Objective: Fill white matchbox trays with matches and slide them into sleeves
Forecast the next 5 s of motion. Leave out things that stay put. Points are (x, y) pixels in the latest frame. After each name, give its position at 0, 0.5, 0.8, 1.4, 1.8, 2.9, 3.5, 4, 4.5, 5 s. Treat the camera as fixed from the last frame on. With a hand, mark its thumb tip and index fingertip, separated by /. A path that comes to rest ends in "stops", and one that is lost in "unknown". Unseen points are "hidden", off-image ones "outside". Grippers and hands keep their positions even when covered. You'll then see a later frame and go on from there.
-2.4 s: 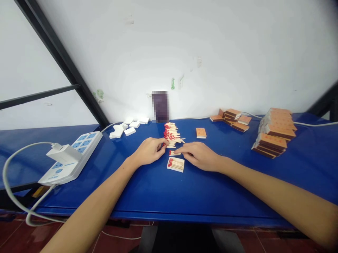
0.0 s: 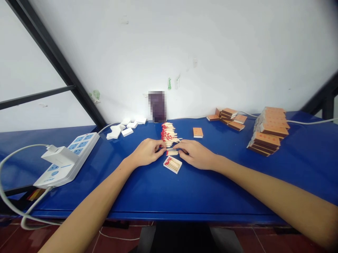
left hand: (164, 150)/(165, 151) (161, 149)/(163, 149) (161, 149)/(167, 148) (162, 149)/(166, 147) (163, 149)/(165, 150) (169, 147)/(168, 150) (175, 148)/(174, 158) unknown
right hand: (180, 151)/(172, 151) (181, 151)/(173, 152) (180, 150)/(171, 148) (179, 151)/(170, 147) (179, 151)/(171, 149) (182, 151)/(174, 149) (175, 154)/(172, 152) stops

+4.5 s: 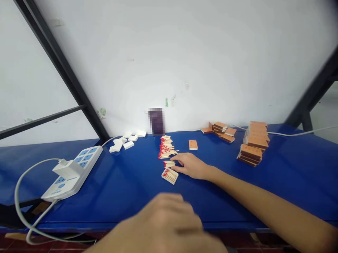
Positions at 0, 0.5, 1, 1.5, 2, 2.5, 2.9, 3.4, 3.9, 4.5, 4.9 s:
small bunch of red-tipped matches: (170, 164) (170, 164) (169, 164) (170, 164) (169, 163) (170, 163) (170, 163) (171, 169) (171, 170) (170, 173) (171, 174)
left hand: outside (163, 158)/(168, 159) (166, 164)/(169, 161) (169, 165)/(167, 167) (168, 164)/(166, 166) (167, 164)/(165, 164) (167, 165)/(164, 167) (167, 170)/(164, 175) (170, 175)/(168, 175) (172, 180)/(168, 172) (173, 185)/(171, 172)
right hand: (171, 167)/(170, 162) (170, 167)/(169, 162) (171, 165)/(171, 168) (172, 163)/(172, 166) (172, 163)/(174, 166) (171, 164)/(174, 164) (172, 165)/(174, 165) (174, 171)/(177, 175) stops

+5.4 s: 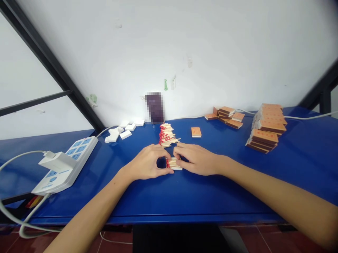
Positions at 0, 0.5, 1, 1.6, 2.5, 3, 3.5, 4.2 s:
small bunch of red-tipped matches: hidden hidden hidden hidden (173, 140) (174, 140) (175, 148) (174, 152)
left hand: (174, 173)/(170, 163) (176, 173)/(170, 163) (177, 175)/(169, 161) (159, 146)/(161, 149) (157, 146)/(157, 147) (156, 145)/(157, 148) (158, 147)/(159, 149) (167, 157)/(169, 149)
right hand: (178, 160)/(181, 162) (174, 158)/(180, 161) (174, 159)/(178, 160) (180, 147)/(173, 147) (175, 145)/(177, 142) (175, 142)/(178, 146) (178, 148)/(180, 151) (178, 152)/(180, 154)

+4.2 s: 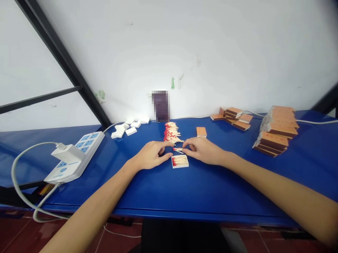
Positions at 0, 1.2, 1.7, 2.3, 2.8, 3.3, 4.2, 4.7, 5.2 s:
left hand: (171, 154)/(174, 147) (174, 156)/(174, 153) (173, 156)/(172, 152) (172, 157)/(174, 150) (168, 157)/(170, 157) stops
right hand: (183, 151)/(184, 152) (189, 150)/(189, 152) (190, 152)/(192, 153) (184, 148)/(184, 150) (186, 153)/(177, 155) (185, 154)/(176, 154) (186, 154)/(176, 154) (186, 154)/(177, 155) (186, 154)/(179, 155)

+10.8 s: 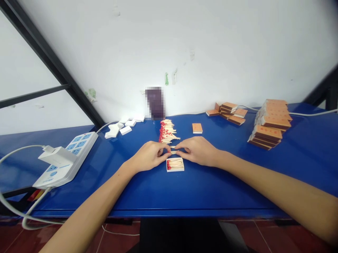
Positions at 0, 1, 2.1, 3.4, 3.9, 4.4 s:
small bunch of red-tipped matches: (174, 152) (174, 156) (176, 163) hidden hidden hidden
left hand: (170, 154)/(170, 154) (171, 156)/(167, 158) (166, 151)/(162, 154) (173, 164)/(168, 165) (173, 162)/(166, 164) (169, 158)/(167, 156)
right hand: (177, 152)/(176, 153) (179, 155)/(180, 156) (184, 167)/(183, 162) (180, 170)/(180, 161) (180, 165)/(180, 160) (180, 163)/(175, 158)

